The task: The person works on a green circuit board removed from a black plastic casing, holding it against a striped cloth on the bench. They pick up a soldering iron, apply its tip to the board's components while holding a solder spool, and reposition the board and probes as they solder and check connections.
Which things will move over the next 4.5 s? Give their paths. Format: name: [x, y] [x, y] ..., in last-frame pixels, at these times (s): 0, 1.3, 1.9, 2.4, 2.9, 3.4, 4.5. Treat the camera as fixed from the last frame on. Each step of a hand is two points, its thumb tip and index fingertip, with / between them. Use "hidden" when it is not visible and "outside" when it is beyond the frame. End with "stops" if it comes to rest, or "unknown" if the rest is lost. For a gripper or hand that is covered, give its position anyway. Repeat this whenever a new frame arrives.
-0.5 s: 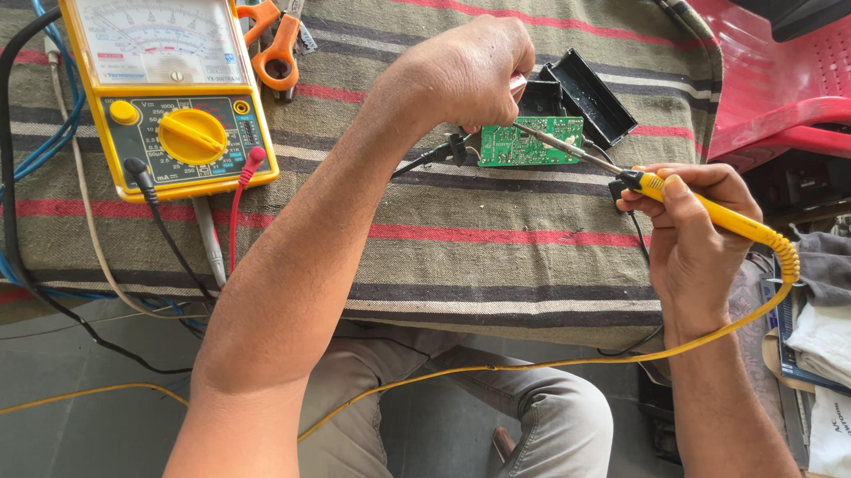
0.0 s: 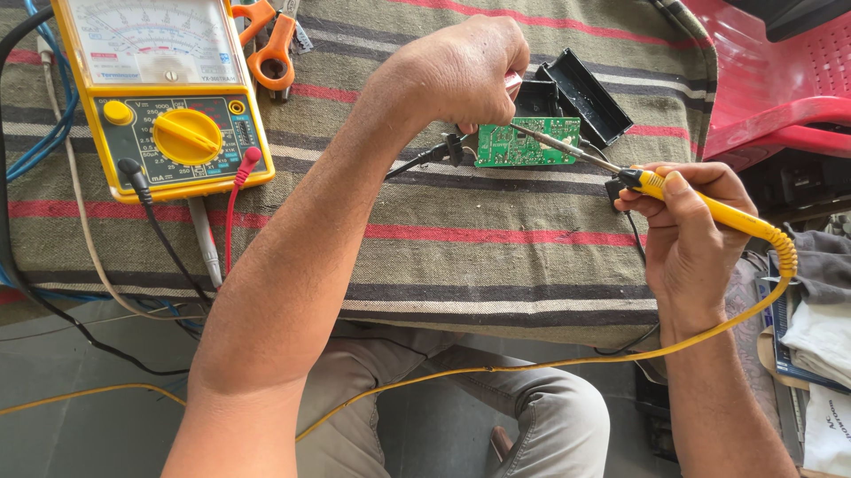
yellow soldering iron: [672, 193] [671, 199] [668, 204] [649, 219] [655, 217] stops
right hand: [680, 177]/[670, 182] [677, 183]/[668, 189] [673, 185]/[666, 190] [652, 201]/[659, 209] [665, 195]/[665, 207] [675, 188]/[666, 199] [678, 193]/[673, 206]

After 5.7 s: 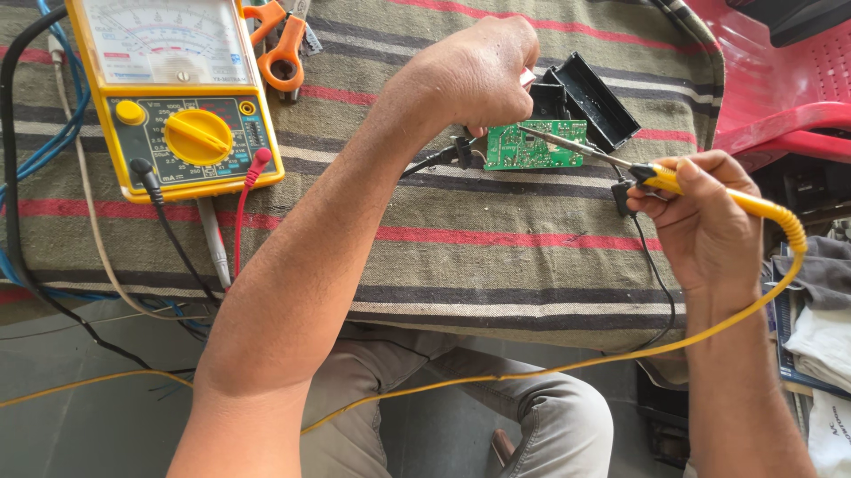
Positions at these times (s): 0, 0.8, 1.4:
yellow soldering iron: [669, 181] [695, 90] [696, 113]
right hand: [693, 165]/[686, 176] [711, 78]/[705, 75] [723, 97]/[712, 108]

